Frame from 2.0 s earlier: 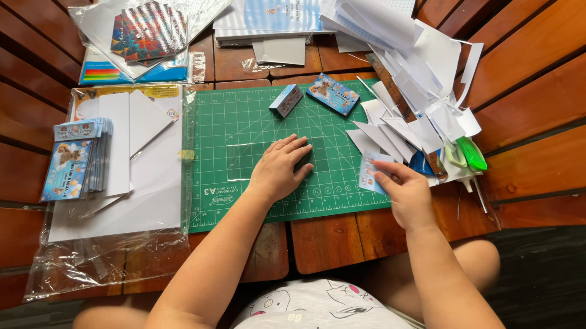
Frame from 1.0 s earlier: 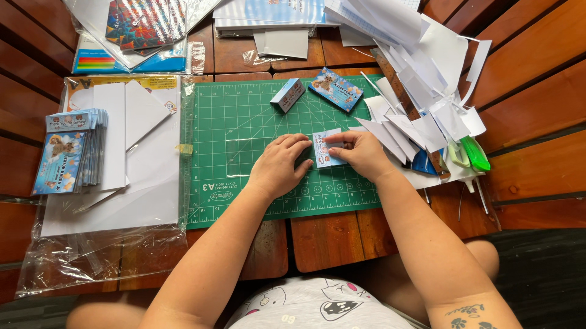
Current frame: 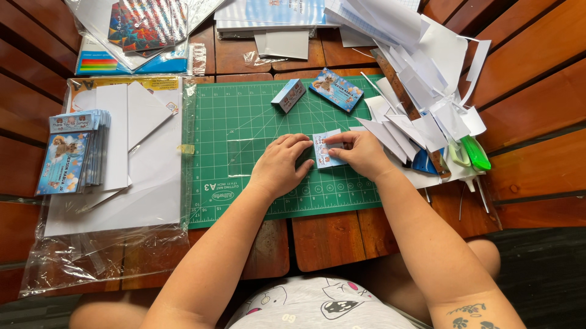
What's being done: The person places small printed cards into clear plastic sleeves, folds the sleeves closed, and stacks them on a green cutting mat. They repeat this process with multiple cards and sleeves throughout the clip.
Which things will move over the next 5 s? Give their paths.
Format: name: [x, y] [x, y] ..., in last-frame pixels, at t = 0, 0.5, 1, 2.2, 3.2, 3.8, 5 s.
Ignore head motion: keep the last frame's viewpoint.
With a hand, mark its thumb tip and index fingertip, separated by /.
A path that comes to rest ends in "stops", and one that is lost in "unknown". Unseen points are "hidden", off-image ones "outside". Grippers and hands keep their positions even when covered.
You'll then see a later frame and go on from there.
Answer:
small light-blue folded header card: [330, 149] [328, 148] [328, 149] [329, 150] [293, 158] [294, 159] [292, 163]
clear plastic sleeve: [275, 156] [275, 156] [275, 156] [275, 155] [239, 170] stops
left hand: [311, 163]/[312, 144] [311, 163]/[312, 144] [311, 163]/[312, 144] [318, 166]/[314, 136] [290, 168]/[289, 156] [292, 173]/[287, 150] [294, 181]/[287, 149]
right hand: [326, 152]/[323, 140] [327, 152]/[324, 140] [328, 152]/[325, 140] [329, 153]/[324, 140] [297, 161]/[299, 147] [299, 160]/[302, 162] [307, 165]/[304, 153]

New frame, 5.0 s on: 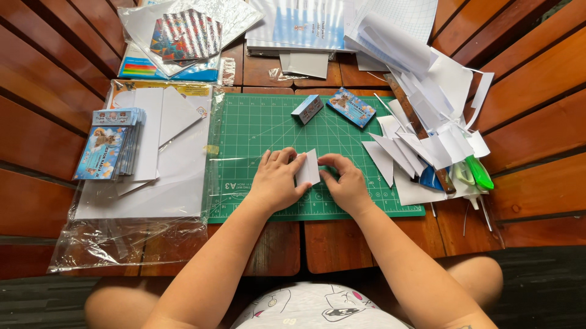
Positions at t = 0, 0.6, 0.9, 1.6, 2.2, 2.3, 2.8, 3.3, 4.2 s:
left hand: [308, 186]/[303, 156] [288, 173]/[285, 159] [290, 176]/[286, 165] [291, 176]/[290, 167] [297, 181]/[293, 168] [297, 181]/[294, 166] [298, 181]/[298, 159] [297, 178]/[307, 171] [300, 181]/[301, 155]
right hand: [322, 172]/[319, 161] [305, 176]/[300, 168] [303, 176]/[299, 168] [302, 178]/[297, 168] [302, 178]/[298, 167] [301, 179]/[297, 168] [304, 167]/[302, 161] [312, 192]/[307, 186] [307, 179]/[305, 159]

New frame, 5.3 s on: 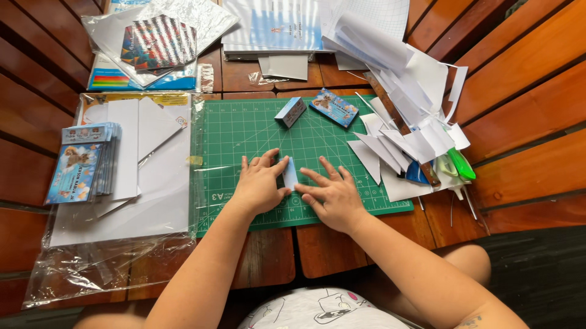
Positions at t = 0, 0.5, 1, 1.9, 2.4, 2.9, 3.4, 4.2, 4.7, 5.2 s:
small light-blue folded header card: [289, 175] [289, 174] [288, 173] [280, 179] [239, 186] [233, 185] [236, 193] [225, 199] stops
clear plastic sleeve: [240, 182] [239, 182] [240, 181] [283, 160] [289, 186] [277, 179] [277, 188] [273, 197] stops
left hand: [289, 194]/[286, 158] [291, 193]/[285, 159] [289, 192]/[281, 157] [278, 173]/[282, 171] [235, 180]/[229, 157] [225, 166]/[231, 179] [242, 169]/[228, 157] [301, 182]/[299, 180] [301, 181]/[298, 179] [302, 188]/[300, 183]
right hand: [303, 198]/[294, 188] [297, 189]/[291, 175] [280, 171]/[297, 155] [308, 155]/[318, 130] [316, 188]/[310, 154] [318, 180]/[321, 168] [313, 179]/[319, 173] [331, 116]/[337, 107] [332, 118]/[336, 110] [333, 108]/[338, 105]

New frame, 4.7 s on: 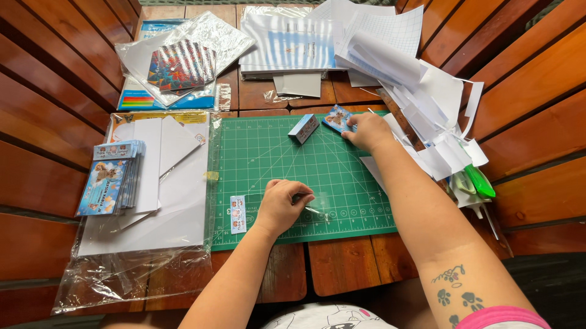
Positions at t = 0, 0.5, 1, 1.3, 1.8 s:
blue teddy bear printed card: [342, 121] [341, 119] [351, 117] [362, 163] [338, 206]
right hand: [344, 134]/[349, 126] [345, 124]/[350, 120] [351, 127]/[356, 104] [365, 177]/[377, 140] [347, 218]/[344, 188]

